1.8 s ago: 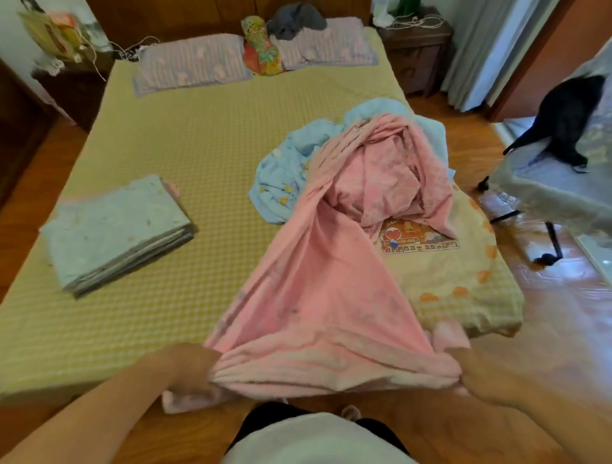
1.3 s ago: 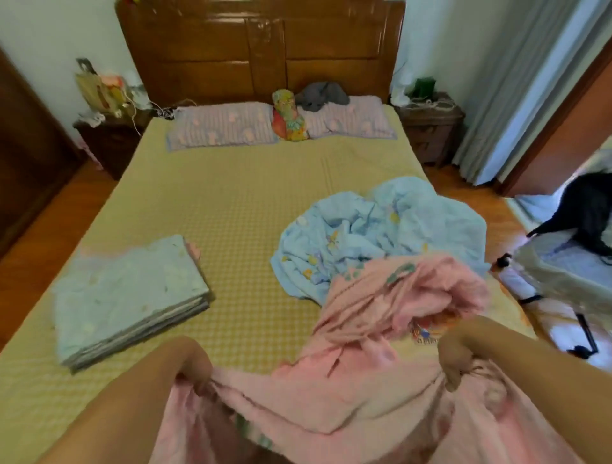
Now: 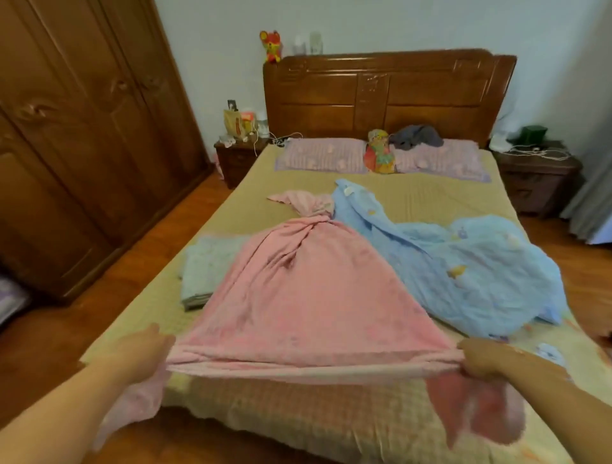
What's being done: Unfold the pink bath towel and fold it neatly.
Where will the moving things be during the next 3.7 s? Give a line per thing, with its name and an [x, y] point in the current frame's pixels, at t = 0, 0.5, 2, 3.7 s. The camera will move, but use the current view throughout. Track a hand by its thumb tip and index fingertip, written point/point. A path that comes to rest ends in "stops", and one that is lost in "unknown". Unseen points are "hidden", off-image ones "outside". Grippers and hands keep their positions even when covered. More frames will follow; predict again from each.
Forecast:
pink floral bath towel: [320, 301] [282, 354] outside [337, 340]
left hand: [160, 357]/[171, 346] [133, 423]/[148, 402] outside outside
right hand: [458, 364]/[458, 360] [435, 432]/[429, 409] outside outside

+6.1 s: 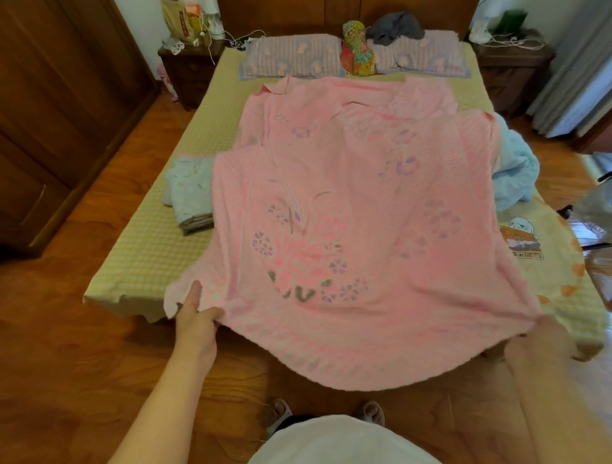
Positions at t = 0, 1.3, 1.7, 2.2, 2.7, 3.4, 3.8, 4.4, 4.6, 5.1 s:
pink floral bath towel: [354, 230] [319, 205] [313, 212] [318, 180] [323, 180] [332, 177] [363, 174] [377, 125] [400, 120] [380, 120]
left hand: [223, 310]/[198, 281] [252, 286]/[248, 257] [271, 271]/[246, 246] [304, 266]/[323, 278] [323, 270]/[332, 283] [333, 276]/[337, 295] [347, 266]/[376, 257] [440, 108]/[432, 142] [440, 87]/[417, 116] [369, 131]/[358, 137]
right hand: [496, 302]/[518, 290] [406, 235]/[418, 223] [379, 251]/[384, 266] [317, 280]/[314, 264] [328, 278]/[321, 262] [341, 279]/[339, 257] [375, 254]/[374, 236] [528, 71]/[517, 56] outside outside

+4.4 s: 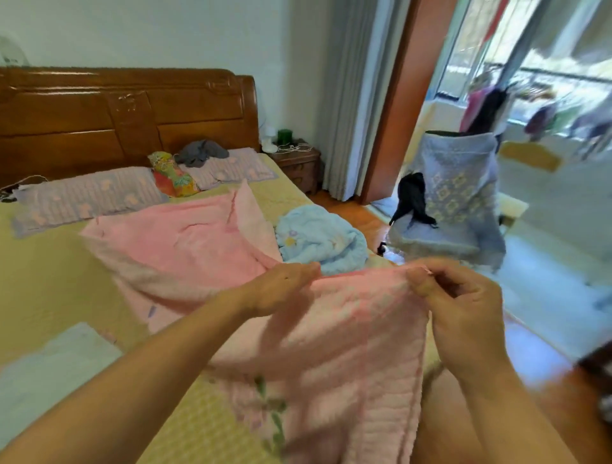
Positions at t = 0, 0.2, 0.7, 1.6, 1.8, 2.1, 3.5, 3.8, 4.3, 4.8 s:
pink floral bath towel: [277, 320] [292, 298] [259, 287] [239, 264] [274, 270] [308, 263] [333, 252] [278, 257] [263, 233] [269, 273]
left hand: [319, 271]/[318, 290] [302, 243]/[292, 271] [242, 286]/[231, 295] [119, 250]/[117, 253] [158, 265]/[161, 270] [184, 247]/[191, 253] [332, 226]/[335, 236] [329, 278]/[329, 284] [297, 245]/[287, 261] [257, 313]/[258, 298]
right hand: [409, 269]/[402, 267] [465, 227]/[456, 225] [480, 149]/[479, 140] [388, 174]/[391, 181] [402, 173]/[411, 184] [409, 175]/[408, 184] [349, 200]/[355, 209] [332, 277]/[335, 279] [355, 203]/[362, 208] [389, 128]/[394, 138]

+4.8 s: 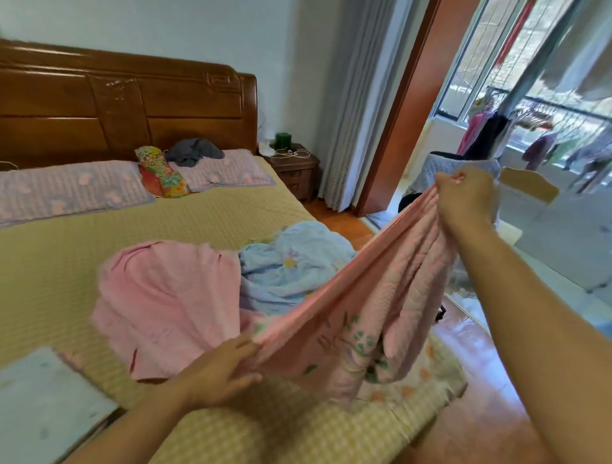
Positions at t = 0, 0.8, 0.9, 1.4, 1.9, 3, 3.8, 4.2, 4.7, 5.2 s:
pink floral bath towel: [282, 330] [264, 325] [261, 328] [228, 255] [227, 257] [255, 390] [266, 402] [254, 396] [257, 387] [258, 399]
left hand: [263, 377]/[263, 352] [221, 363]/[216, 374] [219, 373]/[211, 383] outside [18, 280]/outside [332, 353]/[322, 344] [273, 441]/[269, 437] [264, 450]/[258, 416] [257, 455]/[251, 450] outside
right hand: [439, 171]/[442, 181] [439, 153]/[438, 164] [432, 156]/[430, 168] [353, 137]/[355, 151] [356, 91]/[351, 108] [345, 278]/[351, 280] [341, 228]/[345, 240] [336, 219]/[339, 234] [339, 214]/[344, 228] [332, 200]/[332, 210]

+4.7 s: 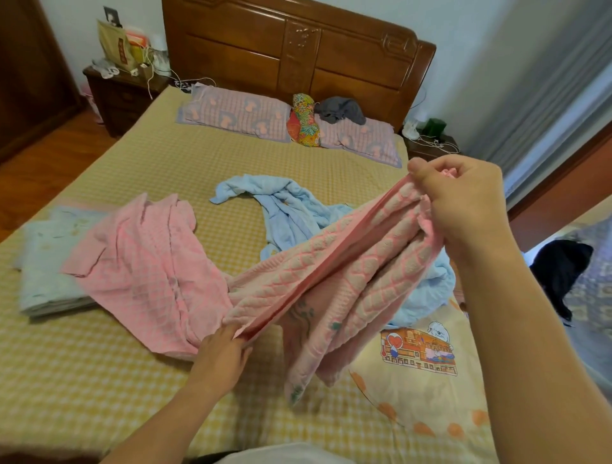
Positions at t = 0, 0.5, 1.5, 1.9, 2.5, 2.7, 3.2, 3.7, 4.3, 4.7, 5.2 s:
pink floral bath towel: [263, 292] [259, 301] [288, 245] outside [279, 315] [271, 323] [231, 307] [192, 273] [199, 263] [187, 257] [138, 290]
left hand: [248, 356]/[246, 350] [203, 353]/[196, 369] [96, 96]/[103, 99] unknown
right hand: [409, 157]/[408, 177] [425, 163]/[421, 177] [425, 184]/[434, 200] outside [391, 371]/[401, 379] [380, 393]/[402, 403] [335, 255]/[332, 256] [207, 354]/[204, 351] [210, 350]/[230, 365] [229, 357]/[226, 357] [196, 427]/[187, 398]

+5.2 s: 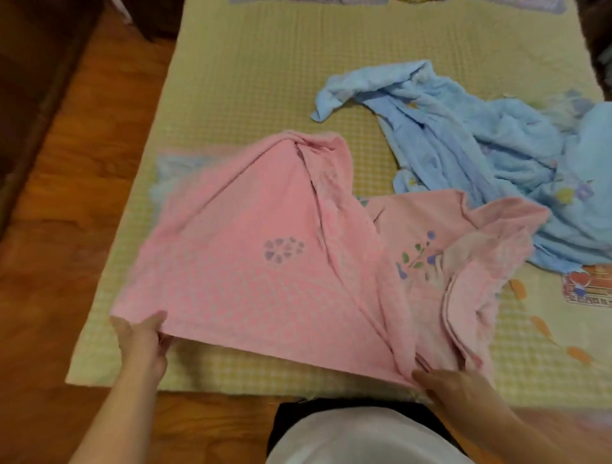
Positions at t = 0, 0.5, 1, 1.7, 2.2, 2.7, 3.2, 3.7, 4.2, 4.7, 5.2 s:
pink floral bath towel: [320, 268] [336, 260] [343, 258] [349, 262] [342, 264] [325, 273] [255, 230] [237, 261] [290, 239] [278, 248] [280, 251]
left hand: [166, 322]/[128, 311] [414, 335]/[414, 302] [369, 318]/[377, 312] [324, 217]/[322, 204] [183, 247]/[148, 232] [211, 343]/[214, 347] [172, 275]/[179, 275] [158, 286]/[127, 277] [226, 256]/[242, 255] [229, 267]/[231, 260] [185, 278]/[174, 268]
right hand: [446, 419]/[424, 389] [417, 393]/[388, 363] [453, 416]/[416, 389] [450, 409]/[430, 381] [440, 394]/[434, 379] [375, 368]/[379, 366] [213, 267]/[212, 256] [218, 226]/[216, 230] [249, 231]/[242, 243] [220, 263]/[218, 268] [247, 253]/[250, 266]

